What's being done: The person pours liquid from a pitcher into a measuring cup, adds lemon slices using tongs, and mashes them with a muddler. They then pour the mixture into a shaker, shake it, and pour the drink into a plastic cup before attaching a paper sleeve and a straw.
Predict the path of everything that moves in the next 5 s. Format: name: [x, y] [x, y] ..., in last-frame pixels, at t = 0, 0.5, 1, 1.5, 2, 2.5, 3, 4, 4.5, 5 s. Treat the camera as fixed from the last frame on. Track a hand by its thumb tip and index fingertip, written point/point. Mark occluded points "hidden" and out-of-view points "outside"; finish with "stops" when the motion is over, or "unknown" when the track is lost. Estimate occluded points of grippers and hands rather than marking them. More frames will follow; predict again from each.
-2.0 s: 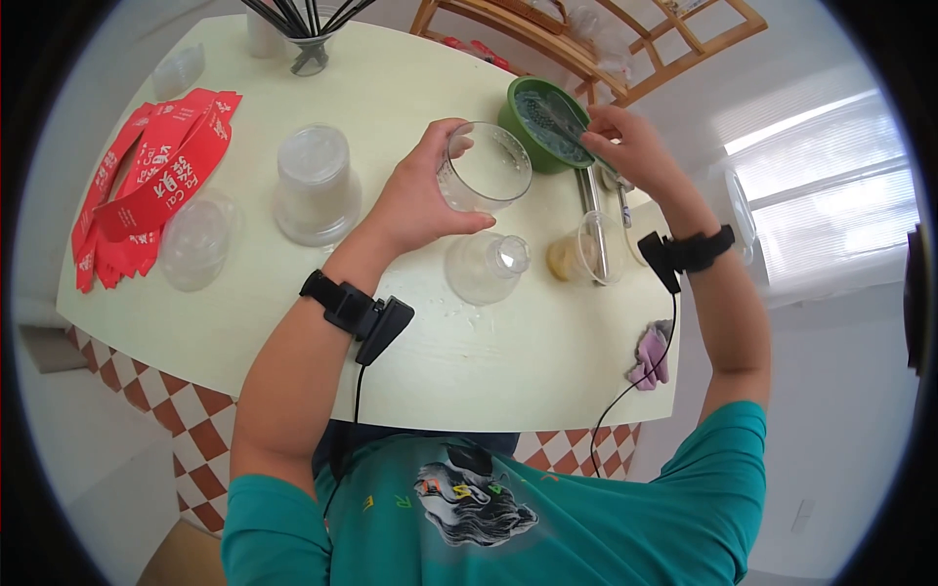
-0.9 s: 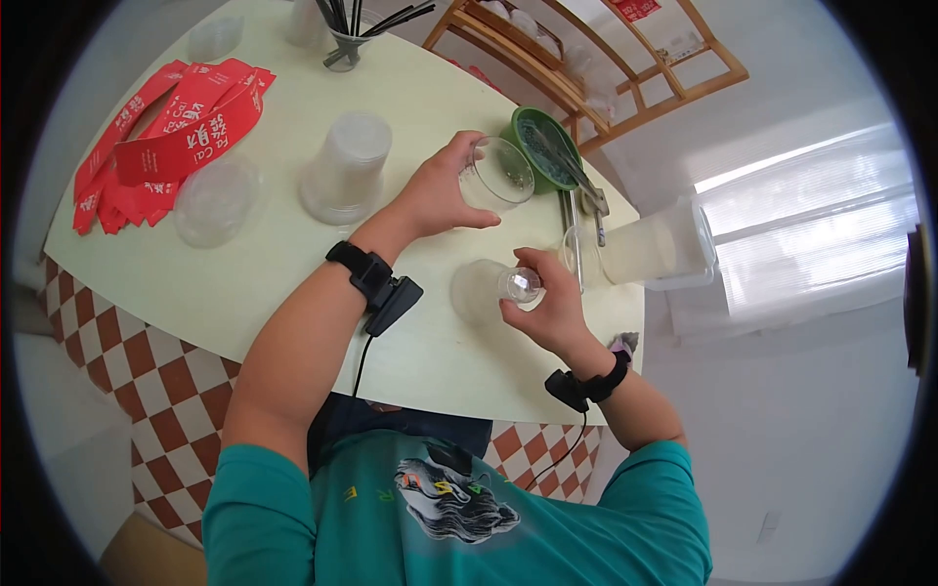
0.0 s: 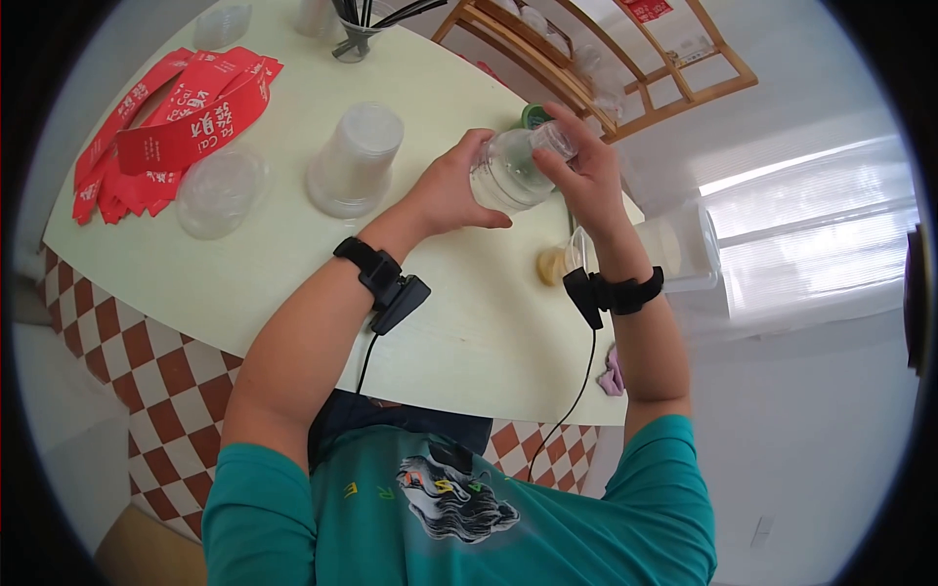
clear shaker cup with measuring marks: [498, 179] [503, 182] [522, 192] [652, 218] [632, 212] [526, 201] [520, 206] [550, 210] [560, 205] [560, 205]
clear domed shaker lid: [528, 158] [527, 158] [538, 163] [691, 207] [665, 189] [529, 169] [527, 175] [570, 174] stops
clear plastic cup: [359, 151] [359, 151] [359, 151] [359, 151] [359, 151] [359, 151] [359, 151] [359, 151] [377, 124] [376, 53]
left hand: [505, 221]/[496, 142] [501, 222]/[499, 144] [505, 240]/[510, 145] [495, 164]/[488, 147] [492, 159]/[489, 164] [532, 226]/[515, 145] [514, 248]/[517, 155] [460, 161]/[472, 81] [408, 129]/[405, 70] [418, 68]/[410, 9]
right hand: [533, 157]/[542, 112] [479, 201]/[570, 131] [517, 200]/[603, 146] [687, 241]/[739, 210] [630, 222]/[714, 186] [508, 215]/[584, 148] [525, 223]/[587, 158] [538, 204]/[609, 153] [578, 217]/[668, 170] [594, 213]/[650, 177]

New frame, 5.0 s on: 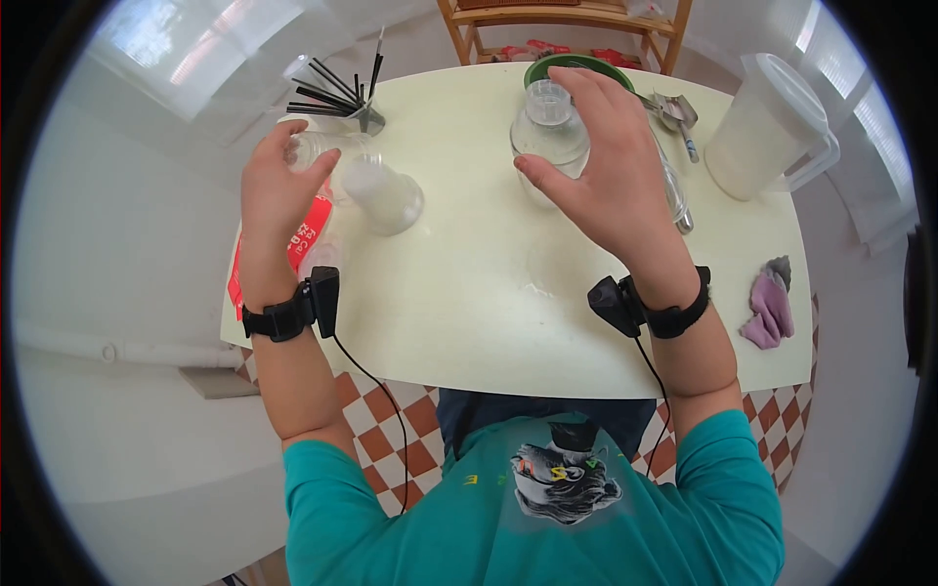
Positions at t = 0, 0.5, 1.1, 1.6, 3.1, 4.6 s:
clear shaker cup with measuring marks: [547, 161] [547, 161] [547, 161] [529, 162] [462, 246] [397, 184]
clear domed shaker lid: [550, 122] [550, 122] [550, 122] [543, 119] [506, 182] [544, 160]
clear plastic cup: [322, 158] [434, 172] [457, 194] [452, 182] stops
left hand: [336, 156]/[307, 126] [389, 204]/[387, 160] [466, 231]/[438, 152] [464, 206]/[426, 144] [478, 299]/[466, 164] [409, 232]/[367, 135]
right hand: [530, 158]/[555, 76] [482, 218]/[478, 198] [492, 227]/[487, 221] [519, 166]/[558, 63] [480, 284]/[508, 88] [549, 195]/[555, 122]

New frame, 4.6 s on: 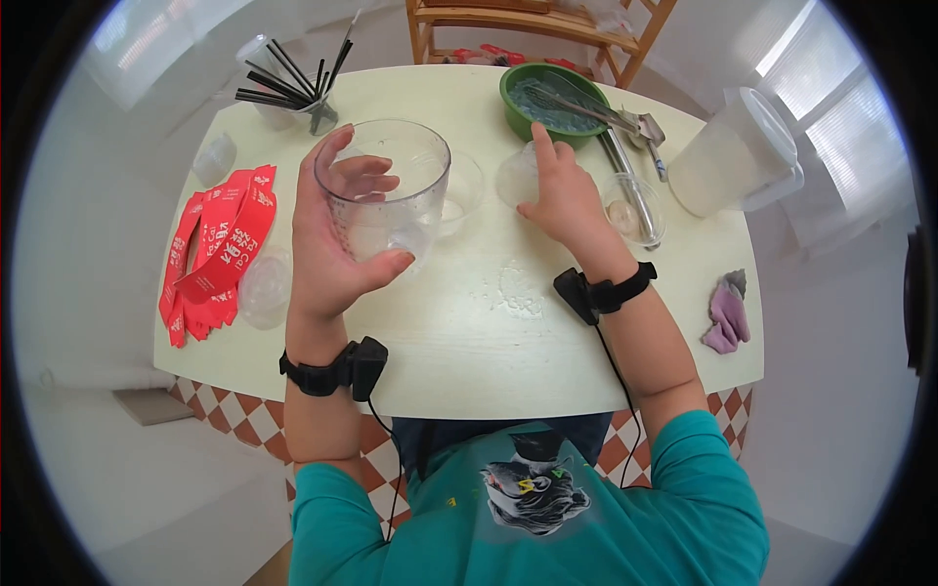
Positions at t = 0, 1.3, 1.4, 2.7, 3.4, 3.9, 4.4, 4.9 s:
clear shaker cup with measuring marks: [384, 193] [400, 211] [409, 209] [418, 139] [456, 99] [472, 103] [517, 173] [533, 196]
clear domed shaker lid: [523, 173] [545, 167] [545, 167] [534, 178] [525, 200] [575, 152] [632, 140] [633, 154]
clear plastic cup: [454, 193] [488, 213] [487, 213] [463, 209] stops
left hand: [404, 254]/[350, 130] [411, 262]/[406, 146] [415, 253]/[432, 147] [437, 203]/[424, 73] [488, 156]/[437, 31] [496, 161]/[454, 39] [546, 225]/[540, 83] [551, 245]/[564, 111]
right hand: [525, 209]/[540, 134] [500, 239]/[493, 187] [500, 238]/[497, 182] [532, 188]/[533, 149] [531, 207]/[542, 170] [586, 159]/[613, 115] [679, 149]/[685, 95] [663, 161]/[657, 79]

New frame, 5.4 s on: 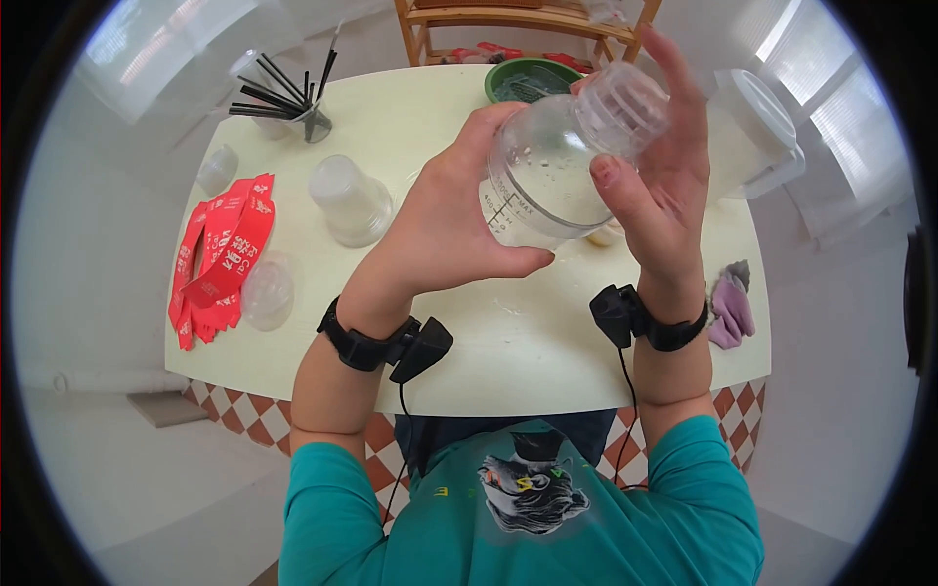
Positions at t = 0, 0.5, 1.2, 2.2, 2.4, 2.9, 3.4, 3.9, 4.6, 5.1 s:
clear shaker cup with measuring marks: [520, 202] [528, 194] [544, 202] [541, 163] [556, 154] [583, 155] stops
clear domed shaker lid: [583, 144] [593, 132] [577, 141] [556, 116] [573, 110] [598, 109] [606, 113] stops
clear plastic cup: [347, 196] [347, 196] [347, 196] [347, 196] [347, 196] [348, 197] [329, 187] [306, 134] [369, 271] [343, 252]
left hand: [543, 253]/[533, 119] [556, 243]/[525, 110] [565, 253]/[531, 119] [376, 130]/[333, 86] [359, 152]/[321, 108] [346, 195]/[320, 154] [321, 184]/[298, 138] [243, 167]/[251, 117] [395, 327]/[357, 225] [378, 298]/[336, 219]
right hand: [586, 174]/[621, 45] [554, 189]/[619, 44] [543, 237]/[583, 58] [526, 149]/[568, 72] [551, 140]/[596, 70] [578, 130]/[630, 66] [562, 123]/[615, 59] [470, 224]/[471, 147] [436, 293]/[430, 288] [450, 246]/[456, 132]

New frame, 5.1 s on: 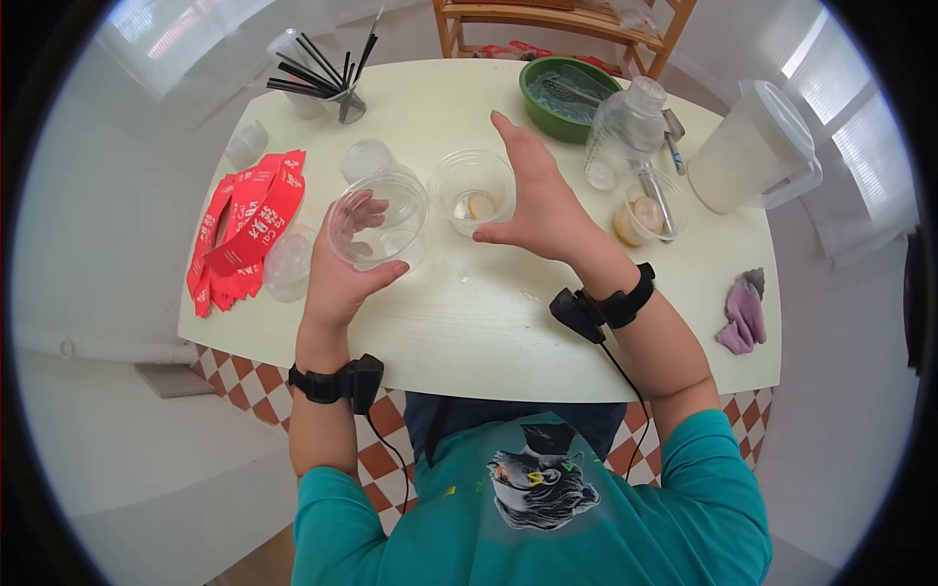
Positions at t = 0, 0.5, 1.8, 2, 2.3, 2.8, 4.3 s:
clear plastic cup: [472, 192] [477, 188] [514, 147] [513, 157] [509, 157] [506, 157] [489, 166]
clear plastic cup: [378, 221] [394, 214] [454, 202] [407, 178] [311, 132] [381, 171] [360, 154]
clear plastic cup lid: [290, 264] [290, 264] [290, 264] [290, 264] [290, 264] hidden [304, 239]
left hand: [407, 271]/[371, 192] [419, 261]/[388, 190] [464, 245]/[440, 174] [430, 227]/[394, 152] [327, 166]/[292, 108] [354, 162]/[384, 137] [323, 265]/[297, 200]
right hand: [481, 226]/[495, 117] [478, 224]/[493, 128] [508, 178]/[551, 115] [504, 184]/[545, 122] [503, 189]/[541, 122] [502, 190]/[537, 123] [495, 195]/[523, 128]

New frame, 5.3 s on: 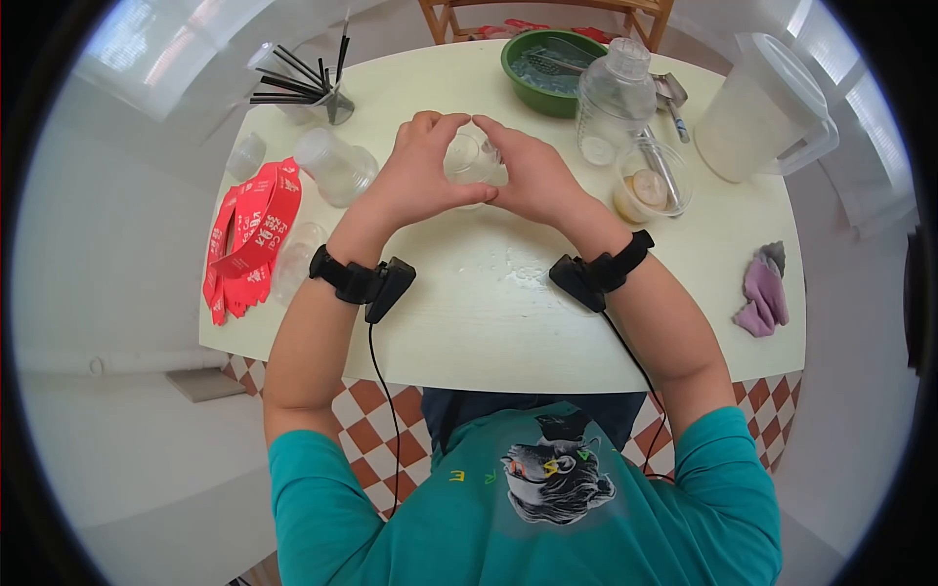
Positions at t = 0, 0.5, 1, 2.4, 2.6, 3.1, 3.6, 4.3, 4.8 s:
black straw: hidden hidden [325, 76] [440, 138] [442, 141] [431, 143] stops
red paper cup sleeve: [259, 234] [259, 234] [259, 234] [259, 234] [259, 234] [259, 234] [257, 226] [371, 92] [430, 11]
left hand: [487, 193]/[467, 121] [421, 123]/[401, 86] [320, 71]/[324, 61] [426, 109]/[419, 91] [428, 115]/[423, 99] [336, 124]/[318, 97] [260, 223]/[250, 220] [273, 168]/[253, 152] [213, 97]/[195, 58]
right hand: [478, 194]/[477, 117] [486, 205]/[480, 116] [494, 198]/[481, 105] [488, 202]/[483, 121] [487, 203]/[485, 125] [489, 199]/[487, 115] [482, 195]/[482, 115] [496, 151]/[488, 94] [739, 89]/[696, 68]

